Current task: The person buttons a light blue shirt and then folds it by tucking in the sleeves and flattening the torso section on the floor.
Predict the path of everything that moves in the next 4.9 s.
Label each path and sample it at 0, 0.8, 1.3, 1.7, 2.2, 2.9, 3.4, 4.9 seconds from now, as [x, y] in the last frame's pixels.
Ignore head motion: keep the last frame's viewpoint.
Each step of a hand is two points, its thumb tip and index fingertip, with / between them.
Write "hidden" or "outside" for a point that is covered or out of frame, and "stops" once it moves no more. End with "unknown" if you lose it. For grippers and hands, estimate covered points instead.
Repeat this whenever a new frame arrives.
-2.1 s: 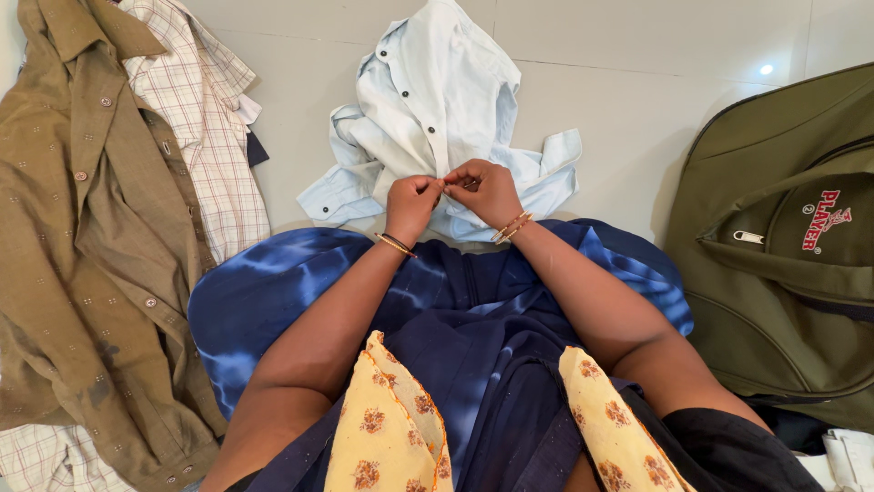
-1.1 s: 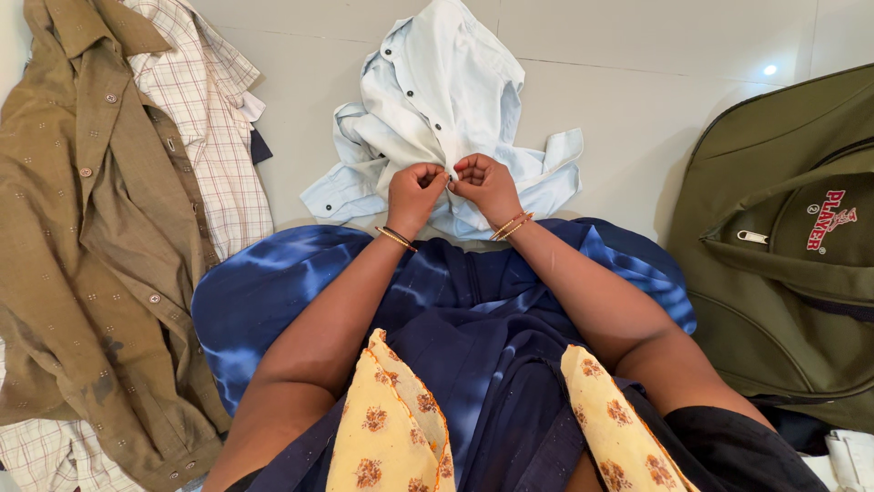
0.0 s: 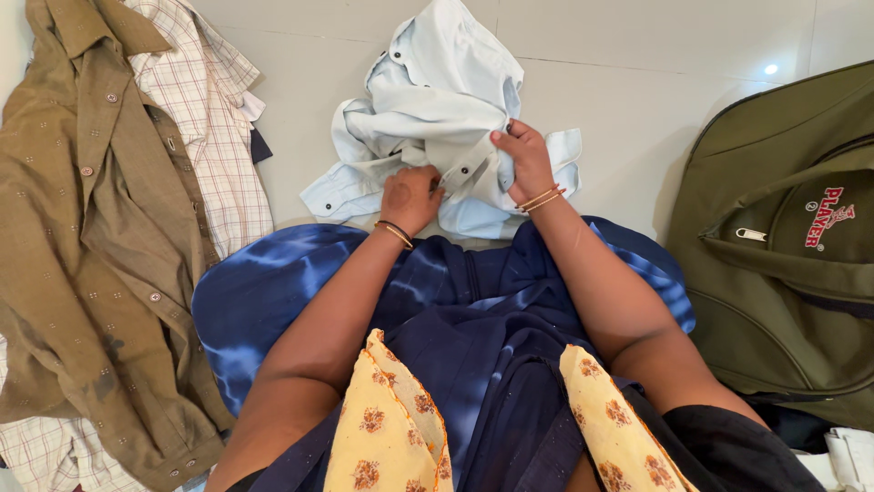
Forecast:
left hand: [444, 191]/[437, 185] [417, 166]/[408, 178] [456, 173]/[451, 171] [449, 166]/[447, 165] [445, 147]/[445, 150] [435, 155]/[426, 156] [457, 170]/[460, 160] [456, 170]/[451, 172]
right hand: [493, 135]/[484, 122] [486, 129]/[479, 117] [480, 147]/[471, 124] [468, 167]/[459, 126] [463, 159]/[471, 150] [478, 162]/[491, 165] [468, 169]/[473, 175] [476, 163]/[467, 169]

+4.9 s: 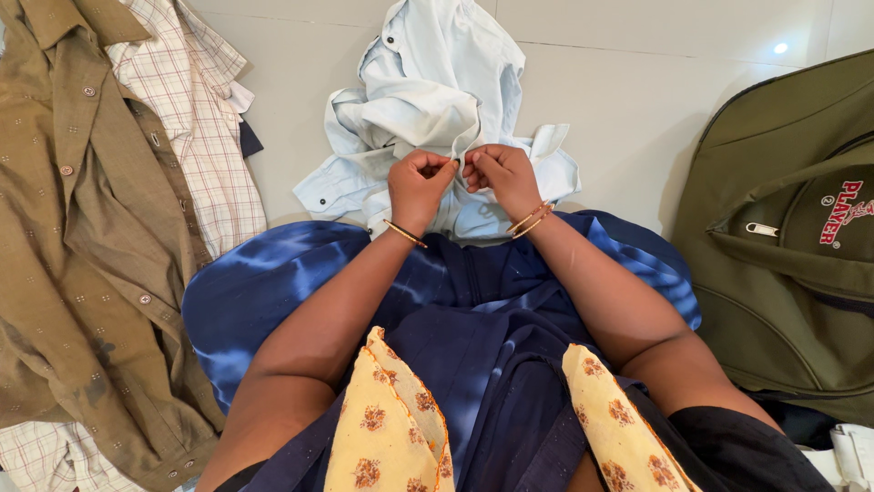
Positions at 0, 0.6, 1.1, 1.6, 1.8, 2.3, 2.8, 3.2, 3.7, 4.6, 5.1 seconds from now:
left hand: [454, 163]/[449, 165] [454, 162]/[450, 164] [449, 157]/[446, 165] [447, 156]/[451, 163] [446, 154]/[451, 163] [448, 151]/[449, 165] [463, 163]/[452, 165] [464, 170]/[452, 174] [451, 154]/[425, 164] [440, 147]/[434, 154] [454, 157]/[447, 161]
right hand: [475, 156]/[466, 162] [457, 168]/[464, 165] [453, 170]/[461, 162] [451, 171]/[461, 159] [452, 170]/[461, 158] [460, 159]/[457, 155] [473, 147]/[479, 139] [473, 145]/[476, 135] [466, 155]/[468, 154] [454, 171]/[461, 175] [466, 153]/[469, 162]

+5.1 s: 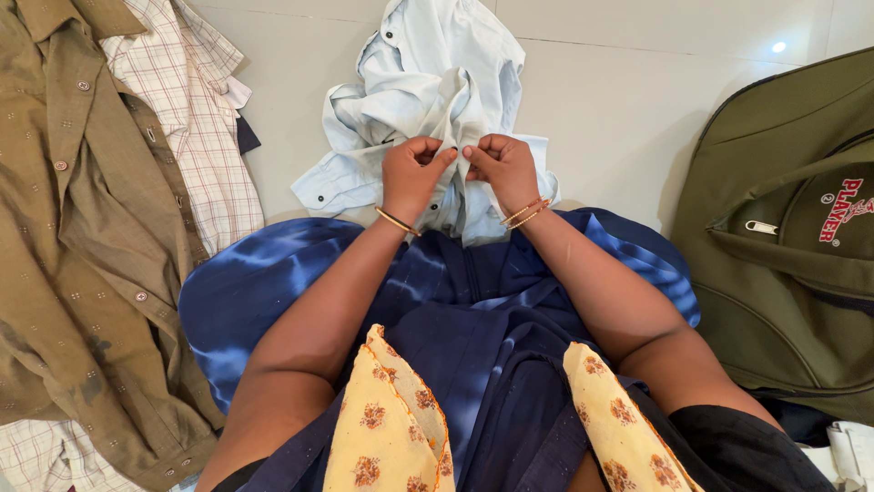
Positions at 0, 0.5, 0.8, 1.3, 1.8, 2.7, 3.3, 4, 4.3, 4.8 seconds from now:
right hand: [466, 148]/[470, 157] [465, 151]/[465, 155] [468, 149]/[462, 152] [458, 158]/[464, 155] [457, 163]/[465, 158] [450, 159]/[455, 150] [459, 158]/[455, 148] [458, 155]/[453, 148] [459, 152]/[455, 148] [462, 143]/[455, 148]

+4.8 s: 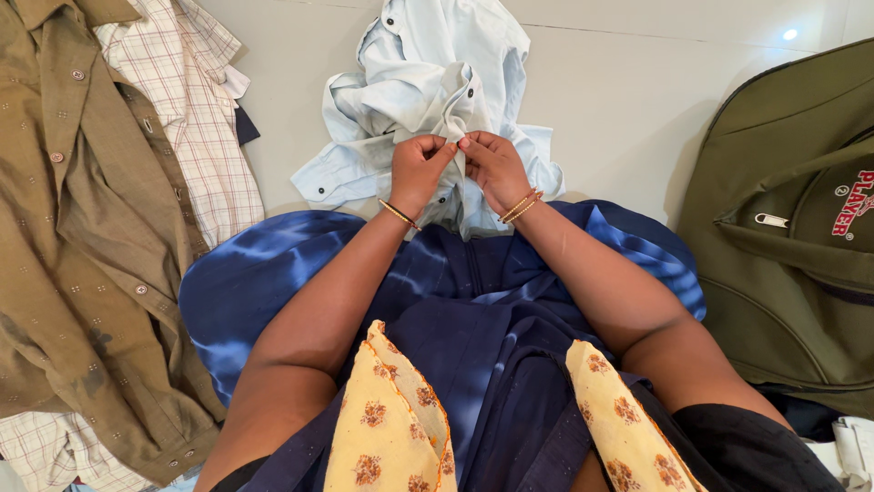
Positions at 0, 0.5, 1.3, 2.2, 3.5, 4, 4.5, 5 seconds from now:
right hand: [466, 138]/[458, 143] [468, 137]/[459, 147] [472, 134]/[479, 126] [460, 156]/[462, 140] [466, 147]/[465, 146] [467, 146]/[464, 146] [460, 152]/[468, 152] [458, 155]/[465, 146]

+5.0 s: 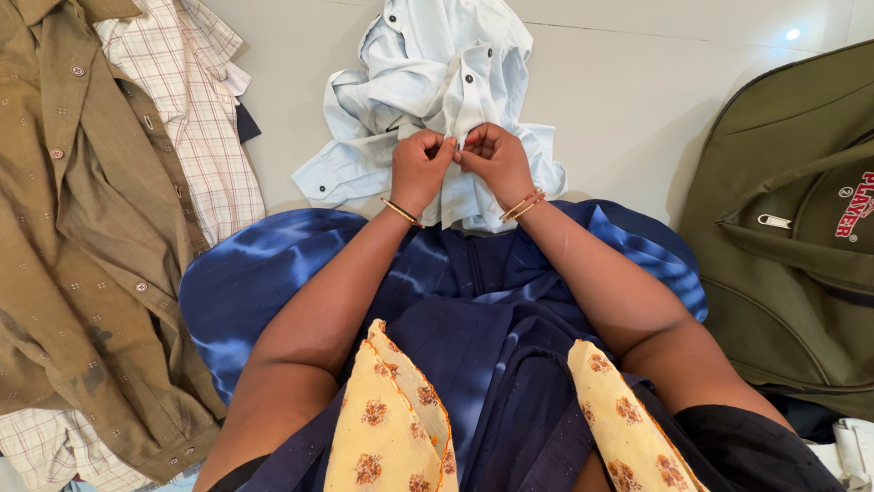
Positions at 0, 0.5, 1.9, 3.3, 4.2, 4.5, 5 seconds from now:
light blue button-up shirt: [438, 101] [438, 100] [439, 104] [437, 104] [436, 99] [439, 99] [412, 115]
left hand: [452, 139]/[452, 151] [454, 141]/[456, 152] [453, 147]/[442, 150] [448, 143]/[445, 157] [449, 143]/[445, 143] [435, 136]/[434, 147] [292, 92]/[297, 101]
right hand: [458, 154]/[465, 145] [460, 156]/[461, 144] [458, 156]/[463, 150] [458, 149]/[451, 145] [460, 148]/[459, 153] [501, 123]/[511, 114] [453, 213]/[439, 203]

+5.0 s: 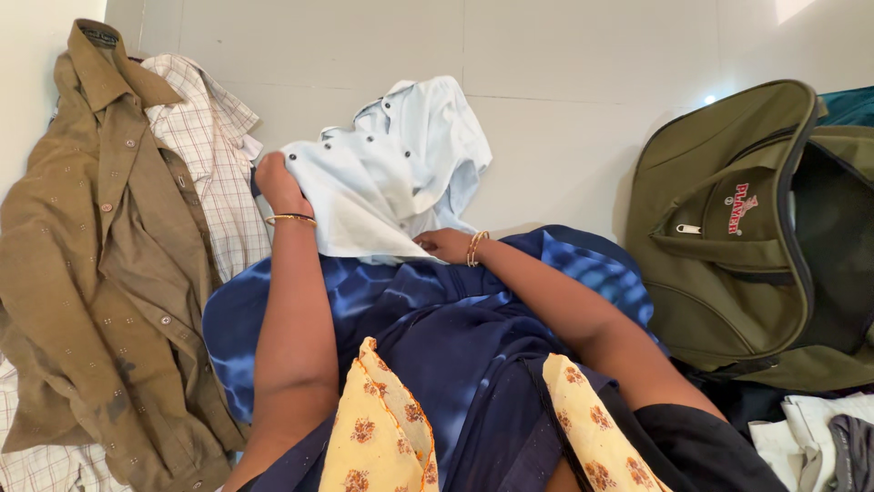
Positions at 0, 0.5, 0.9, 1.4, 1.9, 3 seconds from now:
light blue button-up shirt: [386, 167] [395, 177] [376, 177] [381, 176] [361, 189] [462, 203]
left hand: [281, 153]/[285, 160] [436, 237]/[439, 216] [395, 211]/[393, 210] [409, 215]/[408, 213] [443, 223]/[423, 217] [481, 185]/[461, 173]
right hand: [428, 250]/[415, 242] [467, 206]/[469, 190] [441, 245]/[429, 227] [471, 195]/[480, 191] [426, 264]/[414, 236] [489, 190]/[509, 165]

